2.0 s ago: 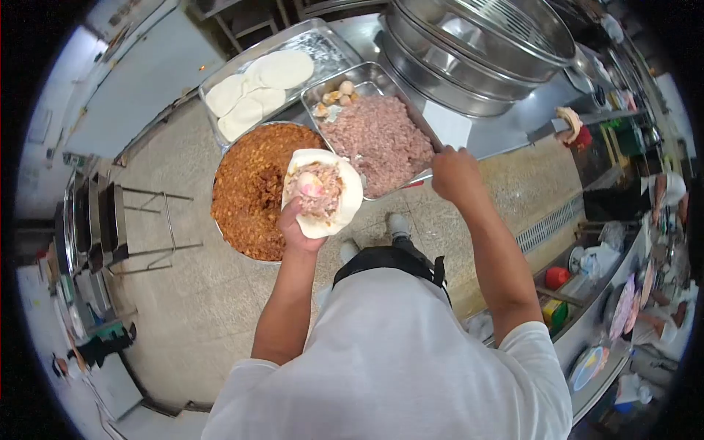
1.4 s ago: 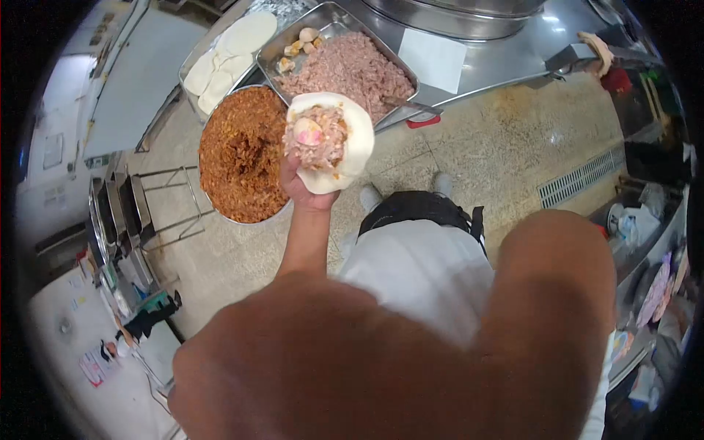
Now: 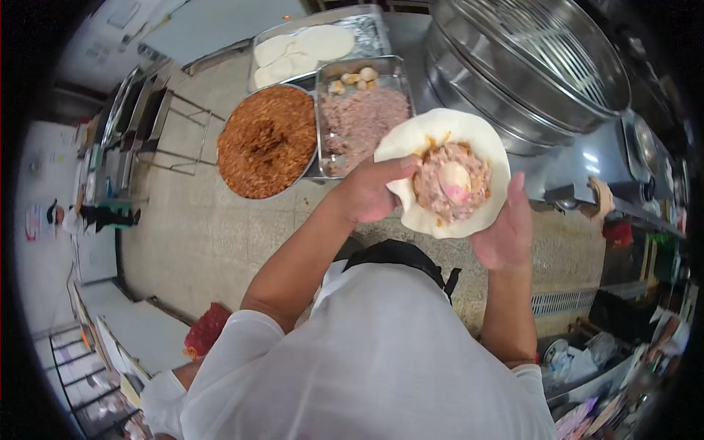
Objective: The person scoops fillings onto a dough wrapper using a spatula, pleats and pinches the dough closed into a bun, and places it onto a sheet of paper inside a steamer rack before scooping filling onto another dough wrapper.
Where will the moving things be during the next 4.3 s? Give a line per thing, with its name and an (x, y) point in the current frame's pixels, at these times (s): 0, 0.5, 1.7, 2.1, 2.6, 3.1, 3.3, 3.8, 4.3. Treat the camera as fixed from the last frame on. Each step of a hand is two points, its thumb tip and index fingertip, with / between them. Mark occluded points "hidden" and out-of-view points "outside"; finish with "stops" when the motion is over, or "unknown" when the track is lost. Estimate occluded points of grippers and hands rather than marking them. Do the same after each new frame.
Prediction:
filled dough wrapper (bun): (444, 174) (304, 156) (232, 145) (249, 128) (250, 133) (253, 131) (252, 132) (261, 128) (276, 134)
metal spatula: hidden (396, 165) (328, 110) (343, 105) (327, 110) (332, 119) (332, 112) (339, 121) (284, 121)
left hand: (417, 163)/(438, 144) (267, 151)/(306, 134) (202, 143)/(231, 128) (223, 127)/(252, 114) (226, 131)/(256, 117) (228, 129)/(259, 116) (227, 130)/(257, 116) (240, 125)/(269, 113) (255, 121)/(291, 117)
right hand: (517, 169)/(465, 149) (410, 181)/(421, 163) (341, 126)/(342, 120) (354, 123)/(358, 117) (339, 123)/(339, 117) (348, 134)/(350, 127) (346, 128)/(347, 124) (345, 139)/(349, 133) (316, 134)/(309, 125)

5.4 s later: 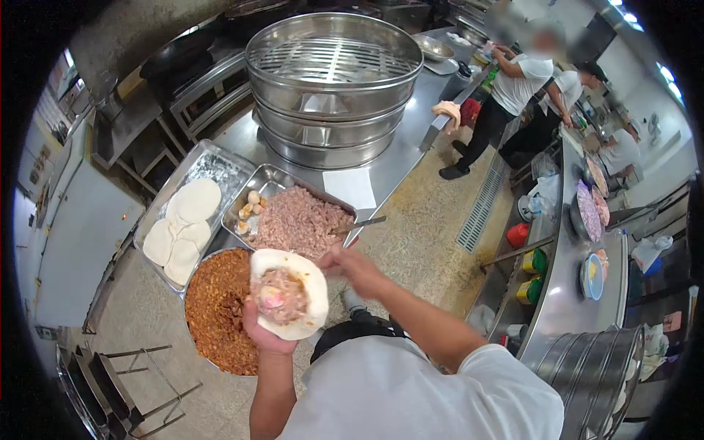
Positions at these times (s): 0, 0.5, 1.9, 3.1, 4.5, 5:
filled dough wrapper (bun): (287, 294) (339, 310) (347, 392) outside (177, 410) (181, 418)
left hand: (252, 301)/(275, 271) (322, 312)/(331, 293) (339, 384)/(350, 372) outside (165, 397)/(180, 393) (166, 404)/(184, 403)
right hand: (331, 251)/(323, 263) (373, 283)/(340, 288) (377, 386)/(352, 371) outside (182, 412)/(173, 395) (194, 422)/(185, 407)

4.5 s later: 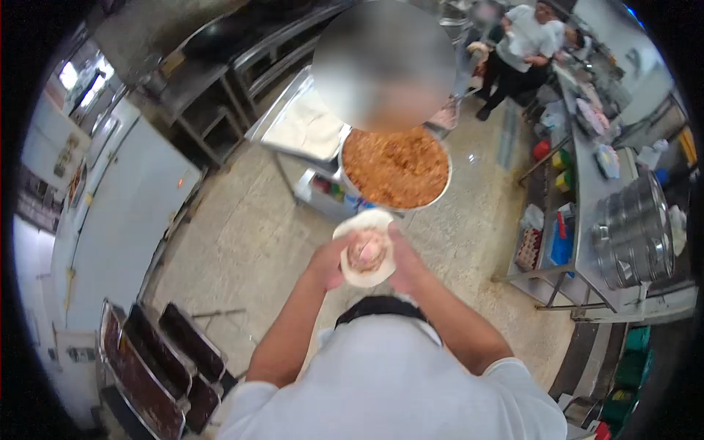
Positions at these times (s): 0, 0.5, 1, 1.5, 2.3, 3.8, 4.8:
filled dough wrapper (bun): (366, 250) (372, 260) (330, 253) (312, 248) (322, 250) (327, 254) (322, 220)
left hand: (351, 235)/(365, 229) (355, 241)/(372, 239) (281, 223)/(348, 217) (263, 232)/(304, 216) (264, 232)/(316, 214) (274, 230)/(331, 219) (271, 196)/(326, 187)
right hand: (394, 222)/(365, 224) (404, 237)/(378, 239) (392, 235)/(367, 238) (348, 251)/(348, 249) (359, 246)/(367, 251) (361, 242)/(362, 247) (354, 210)/(360, 211)

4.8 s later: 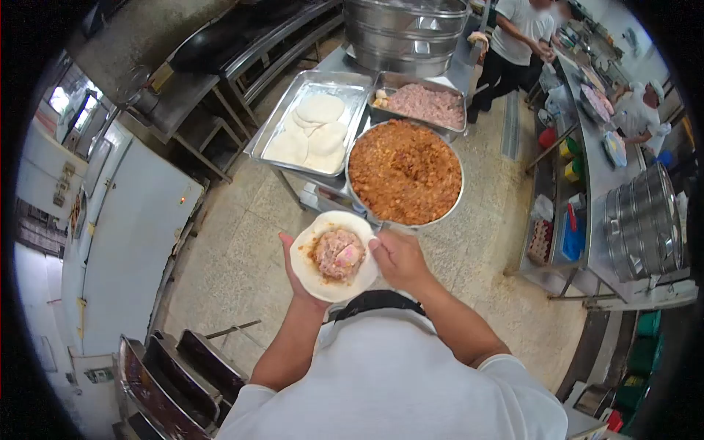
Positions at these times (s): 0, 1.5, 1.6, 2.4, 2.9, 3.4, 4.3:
filled dough wrapper (bun): (336, 256) (257, 248) (260, 245) (287, 232) (288, 232) (283, 234) (288, 240)
left hand: (279, 235)/(336, 220) (216, 212)/(265, 214) (219, 209)/(269, 211) (240, 194)/(301, 201) (241, 197)/(303, 204) (240, 202)/(301, 209) (260, 212)/(306, 225)
right hand: (368, 244)/(375, 243) (289, 240)/(295, 242) (291, 233)/(295, 238) (319, 224)/(326, 226) (319, 227)/(326, 227) (315, 228)/(320, 230) (317, 233)/(321, 232)

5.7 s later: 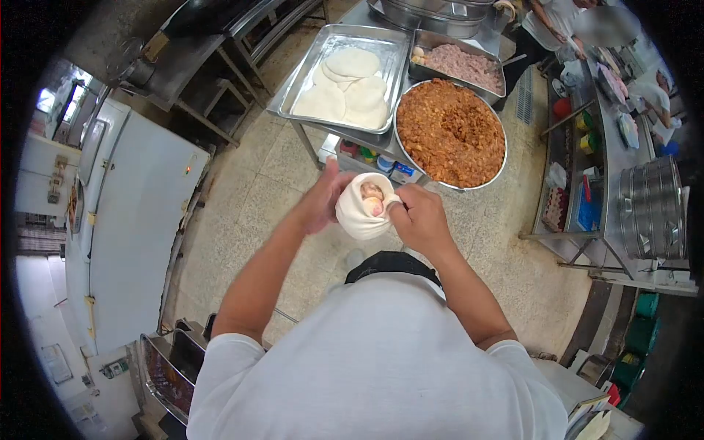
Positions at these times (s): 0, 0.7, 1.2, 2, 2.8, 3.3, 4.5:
filled dough wrapper (bun): (366, 206) (353, 207) (350, 212) (347, 210) (255, 224) (190, 221) (122, 165)
left hand: (351, 176)/(375, 196) (304, 180)/(363, 179) (305, 180)/(361, 183) (302, 181)/(359, 184) (213, 220)/(264, 204) (164, 233)/(191, 199) (112, 173)/(128, 149)
right hand: (394, 205)/(397, 204) (379, 202)/(382, 198) (375, 199)/(377, 193) (374, 194)/(376, 193) (269, 212)/(270, 207) (194, 205)/(190, 198) (123, 159)/(120, 153)

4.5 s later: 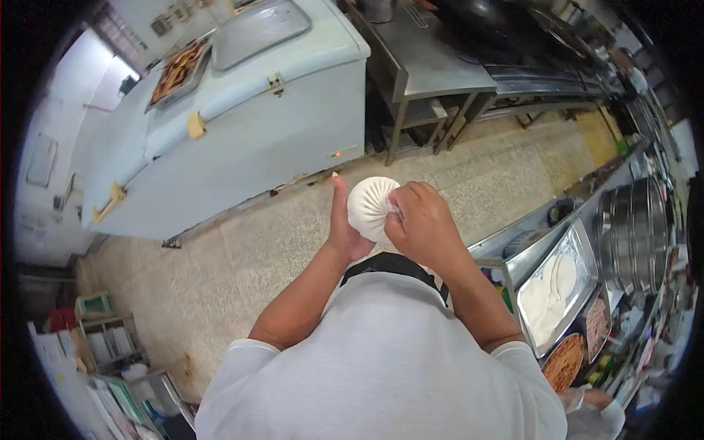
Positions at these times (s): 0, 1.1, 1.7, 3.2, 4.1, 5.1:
filled dough wrapper (bun): (374, 208) (373, 172) (389, 190) (445, 166) (384, 257) (402, 232)
left hand: (329, 178)/(394, 184) (339, 137)/(396, 150) (374, 149)/(420, 179) (456, 133)/(468, 182) (432, 229)/(405, 285) (450, 219)/(415, 266)
right hand: (395, 216)/(397, 200) (386, 188)/(391, 169) (390, 205)/(396, 193) (441, 168)/(449, 171) (376, 266)/(384, 268) (389, 234)/(398, 239)

